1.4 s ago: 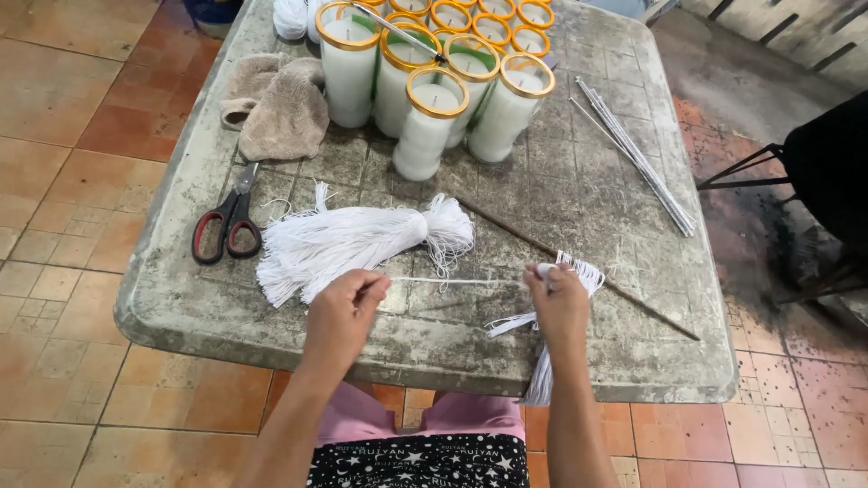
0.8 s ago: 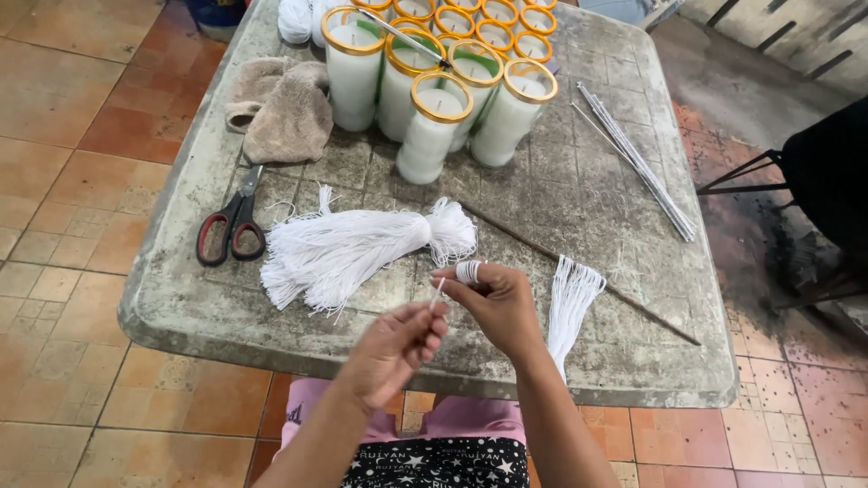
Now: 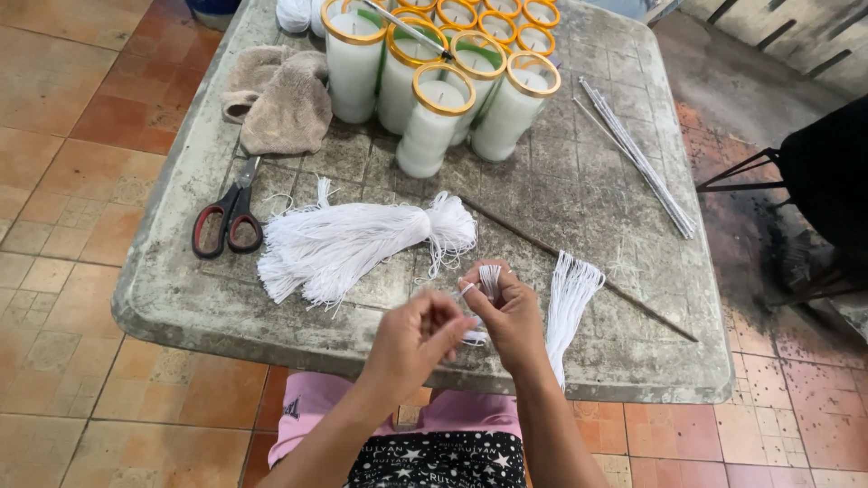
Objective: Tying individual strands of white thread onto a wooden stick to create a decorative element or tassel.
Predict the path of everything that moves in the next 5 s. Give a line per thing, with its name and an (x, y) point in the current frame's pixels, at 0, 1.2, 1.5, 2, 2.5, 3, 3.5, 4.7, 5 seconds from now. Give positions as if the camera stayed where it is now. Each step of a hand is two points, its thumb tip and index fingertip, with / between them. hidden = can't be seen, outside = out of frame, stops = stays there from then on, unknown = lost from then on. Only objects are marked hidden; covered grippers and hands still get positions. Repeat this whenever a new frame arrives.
thin wooden stick: (575, 266) (575, 266) (575, 266) (575, 266) (575, 266) (575, 266) (575, 266) (588, 266) (611, 252)
tassel of looped white threads: (567, 309) (567, 309) (567, 309) (567, 309) (567, 309) (567, 309) (567, 309) (562, 320) (605, 320)
small bunch of knotted white threads: (488, 282) (464, 286) (462, 288) (465, 292) (471, 293) (486, 293) (505, 330) (643, 376) (647, 355)
single white thread strand: (464, 291) (450, 295) (442, 298) (440, 298) (436, 294) (468, 289) (515, 331) hidden hidden
left hand: (468, 325)/(462, 330) (453, 298)/(453, 298) (433, 290)/(425, 289) (429, 281)/(417, 275) (418, 276)/(407, 271) (468, 301)/(471, 283) (513, 302)/(524, 287) (572, 261)/(572, 251) (595, 252)/(600, 248)
right hand: (463, 298)/(468, 299) (460, 290)/(453, 301) (452, 292)/(446, 306) (448, 301)/(450, 310) (453, 300)/(451, 304) (464, 309)/(459, 314) (530, 293)/(518, 297) (647, 381)/(630, 372) (649, 352)/(636, 352)

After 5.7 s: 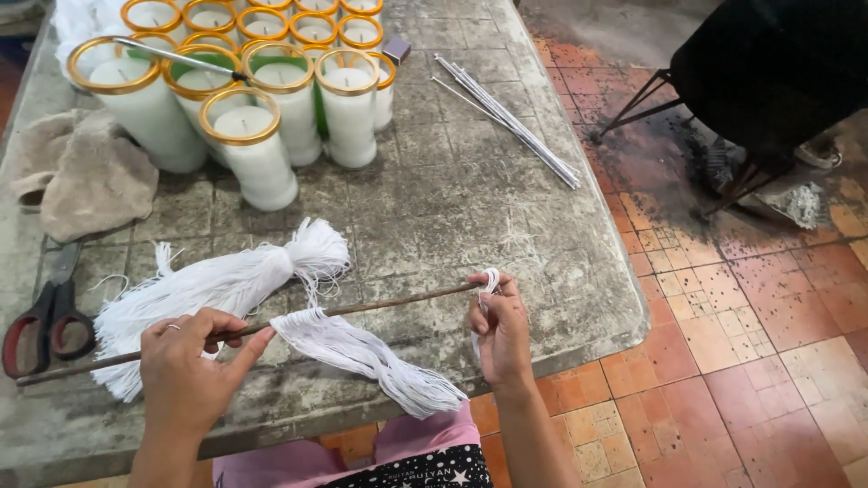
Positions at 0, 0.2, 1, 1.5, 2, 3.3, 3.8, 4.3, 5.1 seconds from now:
thin wooden stick: (264, 328) (271, 329) (467, 248) (466, 275) (448, 259) stops
tassel of looped white threads: (364, 355) (369, 361) (436, 322) (441, 328) (432, 339) (288, 351) stops
small bunch of knotted white threads: (487, 287) (462, 288) hidden hidden hidden hidden hidden hidden hidden
single white thread strand: hidden hidden hidden hidden hidden (289, 367) (343, 333) (349, 326) (275, 356)
left hand: (270, 336)/(240, 332) (286, 335)/(262, 326) (440, 250)/(443, 235) (396, 258)/(408, 252) (275, 298)/(277, 262) (265, 292)/(307, 256) (249, 363)/(255, 358) (287, 349)/(282, 351) (266, 356)/(259, 356)
right hand: (482, 298)/(488, 284) (445, 308)/(447, 290) (397, 376)/(407, 408) (438, 350)/(458, 350) (410, 282)/(426, 272) (289, 335)/(295, 325) (431, 272)/(436, 267) (288, 374)/(297, 360) (276, 368)/(281, 361)

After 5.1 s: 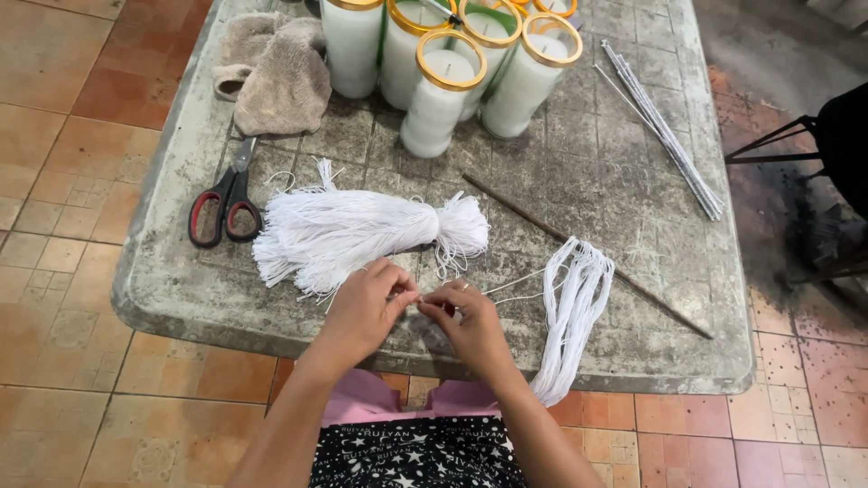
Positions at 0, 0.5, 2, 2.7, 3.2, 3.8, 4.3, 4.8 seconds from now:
single white thread strand: (423, 298) (446, 291) (473, 284) (476, 290) (440, 292) (418, 303) (486, 287) (481, 292)
left hand: (419, 296)/(408, 294) (441, 289)/(446, 298) (386, 282)/(393, 296) (418, 284)/(411, 287) (433, 300)/(432, 288) (462, 294)/(444, 293) (496, 336)/(491, 336) (479, 292)/(473, 292)
right hand: (422, 310)/(426, 305) (440, 309)/(442, 306) (598, 266)/(597, 268) (525, 278)/(526, 279) (443, 298)/(445, 293) (470, 298)/(468, 290) (477, 281)/(487, 277) (480, 295)/(481, 298)

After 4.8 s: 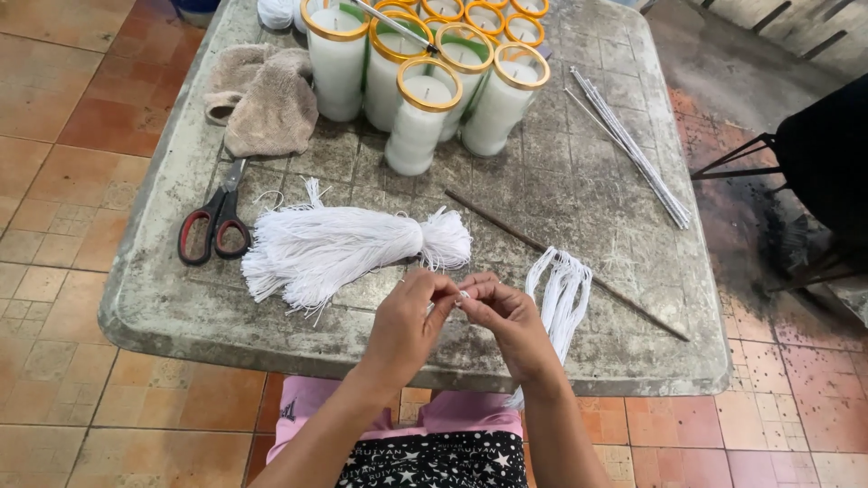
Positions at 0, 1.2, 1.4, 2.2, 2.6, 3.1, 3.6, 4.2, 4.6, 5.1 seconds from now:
single white thread strand: (461, 296) (456, 298) (459, 305) (440, 301) (436, 303) (444, 303) (445, 310) (453, 304) (440, 308) (551, 444)
left hand: (459, 297)/(454, 296) (455, 306)/(454, 304) (459, 313)/(459, 315) (424, 289)/(426, 294) (417, 283)/(416, 288) (443, 312)/(436, 312) (445, 313)/(441, 310) (424, 284)/(426, 287) (414, 251)/(420, 244) (415, 257)/(425, 255)
right hand: (460, 299)/(461, 301) (465, 294)/(459, 309) (467, 296)/(463, 307) (456, 303)/(456, 313) (453, 305)/(450, 318) (440, 313)/(438, 298) (434, 329)/(449, 342) (449, 283)/(450, 280) (444, 276)/(447, 277) (609, 487)/(595, 462)

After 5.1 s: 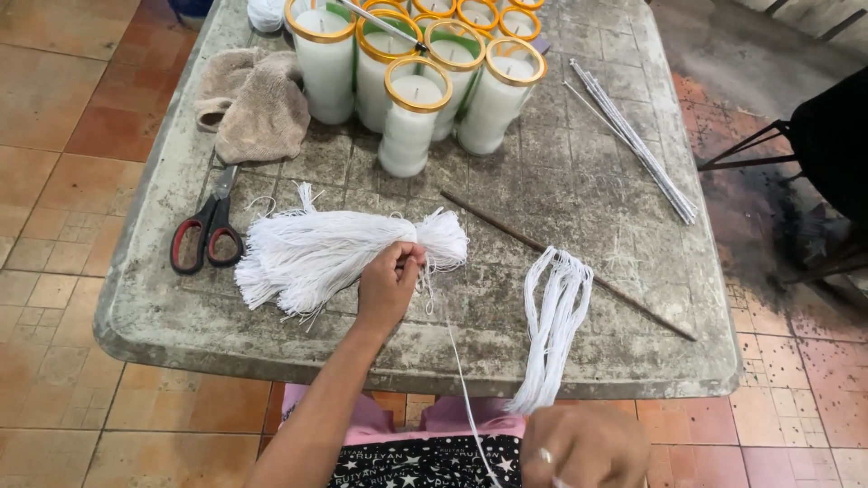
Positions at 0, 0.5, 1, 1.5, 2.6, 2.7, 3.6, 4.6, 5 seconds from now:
single white thread strand: (545, 457) (520, 376) (505, 337) (506, 335) (508, 338) (507, 337) (484, 344) (479, 360) (447, 358)
single white thread strand: (461, 380) (465, 281) (409, 326) (399, 314) (413, 316) (412, 318) (442, 290) (440, 304) (433, 299)
left hand: (412, 259)/(422, 256) (399, 302)/(421, 294) (382, 332)/(382, 326) (381, 316)/(381, 309) (392, 353)/(387, 339) (393, 349)/(388, 345) (376, 322)/(390, 336) (429, 331)/(433, 335) (441, 319)/(443, 312)
right hand: outside/(592, 474) (529, 260)/(533, 252) (419, 332)/(420, 317) (415, 316)/(424, 315) (432, 292)/(438, 291) (431, 298)/(440, 293) (505, 263)/(505, 279) (446, 300)/(439, 282) (461, 322)/(463, 318)

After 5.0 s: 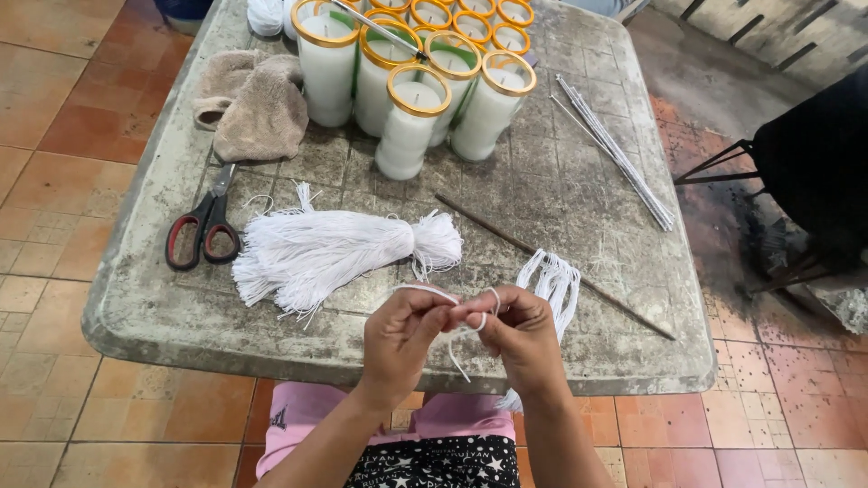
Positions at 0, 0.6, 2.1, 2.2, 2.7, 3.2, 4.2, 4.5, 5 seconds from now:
single white thread strand: (441, 294) (448, 296) (451, 307) (449, 307) (442, 307) (435, 308) (455, 295) (466, 302) (465, 302)
left hand: (447, 314)/(449, 308) (458, 307)/(451, 298) (442, 297)/(435, 296) (439, 293)/(428, 289) (431, 290)/(422, 280) (422, 288)/(414, 276) (455, 302)/(461, 296) (452, 338)/(451, 356) (455, 325)/(460, 348)
right hand: (468, 316)/(470, 312) (466, 297)/(467, 298) (457, 298)/(460, 314) (457, 300)/(460, 316) (455, 312)/(454, 313) (451, 306)/(450, 314) (473, 279)/(440, 273) (503, 261)/(467, 252) (477, 281)/(454, 272)

